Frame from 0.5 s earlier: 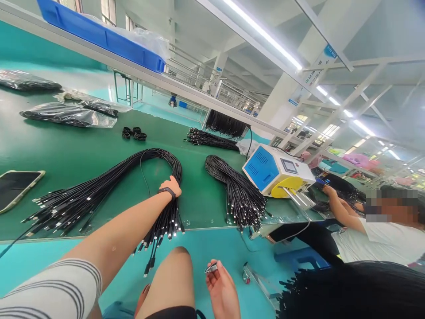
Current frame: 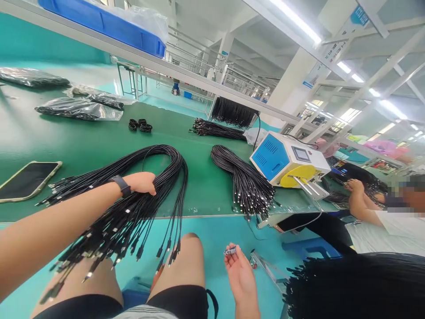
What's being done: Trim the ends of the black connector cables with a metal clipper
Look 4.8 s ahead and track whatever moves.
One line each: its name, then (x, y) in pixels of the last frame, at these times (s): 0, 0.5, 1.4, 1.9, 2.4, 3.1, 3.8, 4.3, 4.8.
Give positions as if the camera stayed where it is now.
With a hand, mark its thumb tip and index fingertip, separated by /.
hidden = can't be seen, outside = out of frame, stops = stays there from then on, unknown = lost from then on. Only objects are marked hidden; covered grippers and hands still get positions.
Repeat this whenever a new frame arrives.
metal nail clipper: (230, 252) (170, 223) (148, 231) (157, 238) (182, 246) (183, 251) (184, 251) (179, 247) (183, 244)
left hand: (159, 187)/(156, 185) (144, 185)/(137, 185) (155, 204)/(152, 202) unknown
right hand: (237, 244)/(231, 244) (178, 214)/(170, 217) (154, 222)/(148, 225) (160, 230)/(156, 232) (185, 240)/(181, 241) (187, 248)/(184, 248) (187, 248)/(188, 248) (180, 245)/(180, 246) (185, 240)/(186, 239)

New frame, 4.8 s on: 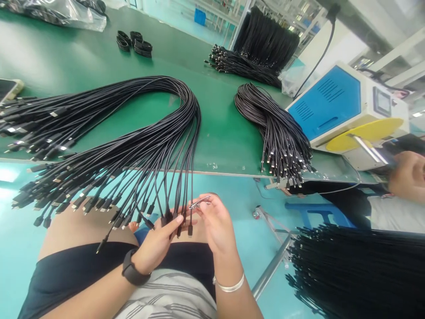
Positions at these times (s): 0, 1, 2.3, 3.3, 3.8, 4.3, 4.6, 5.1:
metal nail clipper: (199, 204) (207, 222) (204, 223) (238, 200) (204, 209) stops
single black connector cable: (193, 168) (193, 168) (190, 166) (206, 158) (215, 154) stops
left hand: (180, 212)/(186, 208) (192, 234)/(193, 242) (195, 236)/(183, 241) (187, 219)/(183, 224) (193, 219)/(192, 221) (193, 219)/(191, 222) (194, 220)/(188, 218) (192, 220)/(193, 225)
right hand: (202, 201)/(202, 198) (214, 218)/(211, 215) (209, 223)/(208, 218) (230, 199)/(232, 196) (207, 206)/(205, 207) (204, 205)/(204, 207) (207, 203)/(205, 206) (206, 209)/(205, 206)

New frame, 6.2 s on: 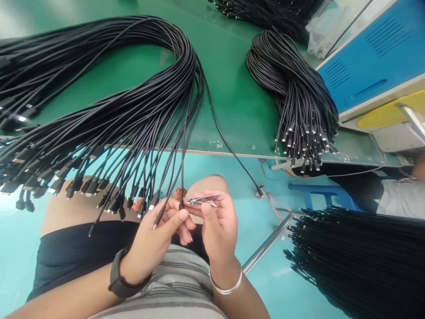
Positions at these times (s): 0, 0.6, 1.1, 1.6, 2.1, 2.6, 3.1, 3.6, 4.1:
metal nail clipper: (203, 200) (197, 206) (203, 199) (261, 186) (202, 205) (201, 206) (202, 204) (206, 204) (204, 207)
single black connector cable: (183, 142) (184, 143) (187, 142) (219, 134) stops
single black connector cable: (177, 151) (176, 152) (177, 153) (185, 150) (186, 146) (186, 146) (181, 146) (196, 147) (195, 147)
left hand: (188, 209)/(184, 214) (188, 208)/(187, 215) (190, 208)/(187, 216) (166, 210)/(187, 210) (188, 216)/(195, 225) (188, 216)/(193, 231) (196, 218)/(183, 222) (191, 220)/(199, 225) (191, 222)/(198, 227)
right hand: (204, 201)/(204, 196) (189, 214)/(196, 199) (202, 203)/(203, 196) (251, 183)/(252, 179) (206, 204)/(205, 200) (202, 201)/(202, 202) (203, 201)/(205, 199) (211, 202)/(208, 202) (206, 201)/(205, 203)

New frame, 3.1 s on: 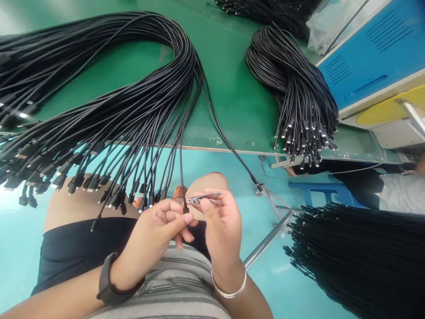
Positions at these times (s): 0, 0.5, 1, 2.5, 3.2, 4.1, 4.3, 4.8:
metal nail clipper: (203, 198) (206, 199) (204, 201) (183, 183) (184, 190) (201, 205) stops
single black connector cable: (181, 142) (196, 143) (195, 143) (216, 137) stops
left hand: (196, 213)/(184, 217) (192, 214)/(199, 219) (191, 216)/(198, 222) (153, 198)/(159, 196) (180, 197)/(183, 191) (189, 217)/(191, 219) (188, 218)/(189, 221) (193, 219)/(186, 218)
right hand: (204, 196)/(205, 194) (211, 196)/(208, 197) (206, 195)/(206, 198) (183, 180)/(184, 179) (185, 187)/(185, 185) (204, 203)/(203, 202) (202, 203)/(203, 202) (203, 200)/(203, 201)

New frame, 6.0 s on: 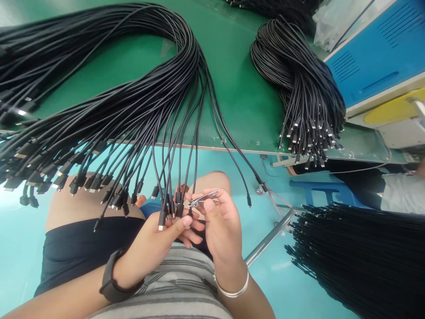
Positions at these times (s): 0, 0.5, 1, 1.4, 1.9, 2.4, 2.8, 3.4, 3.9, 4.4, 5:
metal nail clipper: (203, 198) (242, 186) (203, 195) (205, 196) (204, 204) (201, 206) (205, 200) (206, 199) (201, 199) (201, 194) (219, 188)
single black connector cable: (197, 142) (211, 140) stops
single black connector cable: (191, 146) (194, 146) (194, 143) (195, 143) (195, 145) (197, 145) (197, 145) (192, 145) (192, 145) (193, 145) (219, 143)
left hand: (194, 218)/(198, 219) (188, 207)/(197, 214) (191, 210)/(195, 233) (192, 208)/(196, 223) (185, 209)/(191, 221) (185, 207)/(182, 242) (188, 209)/(193, 218) (190, 210)/(188, 216) (192, 209)/(185, 213) (192, 212)/(190, 205) (181, 188)/(174, 189)
right hand: (206, 198)/(204, 196) (237, 187)/(240, 184) (205, 191)/(205, 191) (207, 188)/(206, 192) (202, 208)/(206, 199) (195, 211)/(203, 199) (201, 202)/(207, 195) (211, 199)/(209, 196) (202, 200)/(203, 195) (203, 193)/(202, 190) (221, 186)/(222, 183)

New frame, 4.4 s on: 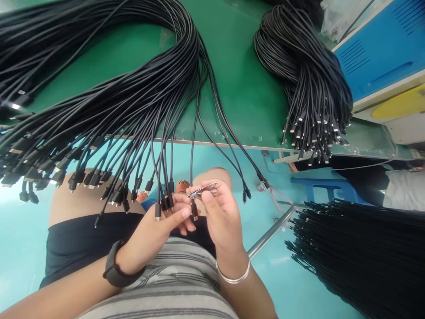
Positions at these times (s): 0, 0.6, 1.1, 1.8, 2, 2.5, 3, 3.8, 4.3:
metal nail clipper: (202, 191) (220, 185) (200, 185) (200, 185) (200, 186) (202, 186) (202, 183) (199, 185) (215, 185)
single black connector cable: (193, 140) (220, 138) hidden hidden hidden hidden hidden hidden hidden
single black connector cable: hidden (180, 140) (188, 135) (188, 135) (188, 135) (188, 134) (193, 137) (193, 137) (198, 140)
left hand: (193, 208)/(191, 202) (181, 185)/(174, 186) (190, 196)/(188, 196) (191, 196)/(187, 197) (191, 197)/(188, 197) (194, 202)/(184, 200) (188, 196)/(188, 201) (188, 196)/(189, 201) (185, 202)/(193, 201)
right hand: (204, 190)/(202, 187) (223, 183)/(224, 179) (204, 179)/(203, 181) (203, 181)/(203, 182) (202, 180)/(203, 183) (203, 181)/(204, 182) (204, 177)/(204, 180) (202, 179)/(202, 182) (212, 185)/(213, 181)

